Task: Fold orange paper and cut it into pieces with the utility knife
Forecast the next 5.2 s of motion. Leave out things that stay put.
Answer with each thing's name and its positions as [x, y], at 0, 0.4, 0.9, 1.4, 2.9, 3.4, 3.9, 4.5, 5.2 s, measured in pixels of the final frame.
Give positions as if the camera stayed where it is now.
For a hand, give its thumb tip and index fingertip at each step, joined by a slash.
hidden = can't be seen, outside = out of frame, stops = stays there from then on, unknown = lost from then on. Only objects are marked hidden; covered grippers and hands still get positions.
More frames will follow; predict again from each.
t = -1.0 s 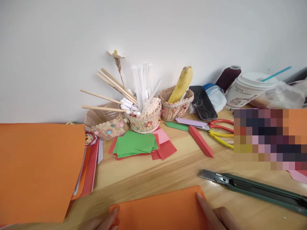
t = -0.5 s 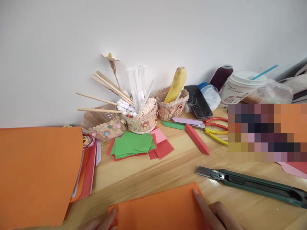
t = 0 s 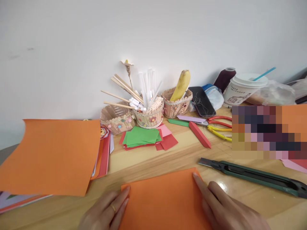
folded orange paper: [164, 203] [162, 212] [165, 209] [158, 192] [146, 217] [145, 225] outside outside outside
left hand: [121, 212]/[133, 191] [121, 201]/[132, 191] [134, 204]/[148, 213] outside/[186, 223] outside outside outside [167, 228]/[165, 188] outside
right hand: [209, 200]/[197, 177] [211, 197]/[196, 177] [204, 196]/[188, 189] [188, 197]/[186, 191] outside outside [243, 186]/[233, 160] outside/[184, 227] [187, 218]/[176, 189]

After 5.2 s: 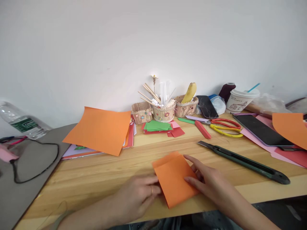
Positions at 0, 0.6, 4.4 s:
folded orange paper: [176, 179] [176, 175] [170, 168]
left hand: [157, 190]/[172, 195] [166, 171]/[162, 164] [150, 164]/[161, 156]
right hand: [188, 174]/[182, 161] [183, 164]/[180, 153] unknown

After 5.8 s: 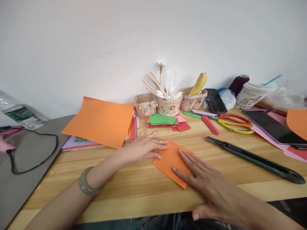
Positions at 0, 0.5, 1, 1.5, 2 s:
folded orange paper: [173, 164] [175, 163] [180, 165] stops
left hand: [161, 158]/[169, 147] [166, 160]/[169, 150] [180, 177]/[190, 155] [182, 178]/[188, 154] [181, 178]/[181, 144]
right hand: [193, 218]/[174, 168] outside/[183, 184] [198, 189]/[192, 160] [200, 186]/[205, 152] outside/[180, 179]

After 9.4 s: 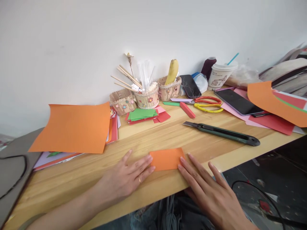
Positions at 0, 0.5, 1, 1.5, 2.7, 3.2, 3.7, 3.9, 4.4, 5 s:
folded orange paper: [166, 159] [169, 158] [167, 159] [167, 153] [159, 148] [166, 148] [166, 149] [167, 152] [169, 155] [170, 156]
dark green utility knife: [222, 133] [222, 133] [222, 133] [219, 132] [218, 162] [210, 171] [201, 179] [202, 179] [205, 180] [205, 183]
left hand: [144, 177]/[155, 168] [144, 181]/[152, 168] [140, 178]/[153, 168] [140, 153]/[150, 162] [155, 141]/[160, 124] [161, 147]/[163, 130] [159, 147]/[164, 131] [159, 147]/[163, 135] [171, 153]/[167, 139] [169, 152]/[167, 138]
right hand: [190, 182]/[179, 167] outside/[150, 167] [180, 189]/[181, 153] [215, 142]/[215, 127] [225, 171]/[211, 145] unknown

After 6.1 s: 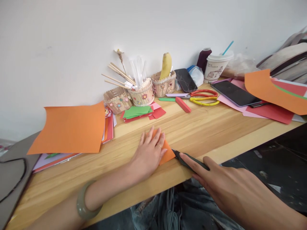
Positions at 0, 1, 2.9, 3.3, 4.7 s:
folded orange paper: [166, 152] [165, 148] [152, 143] stops
dark green utility knife: [196, 165] [195, 160] [202, 159] [196, 169] [184, 162]
left hand: [165, 148]/[164, 135] [164, 149]/[158, 133] [152, 154]/[157, 136] [151, 146]/[157, 139] [149, 146]/[157, 136]
right hand: [211, 176]/[183, 153] [208, 171]/[183, 149] [208, 164]/[191, 143] [201, 176]/[183, 157] [195, 170]/[173, 149]

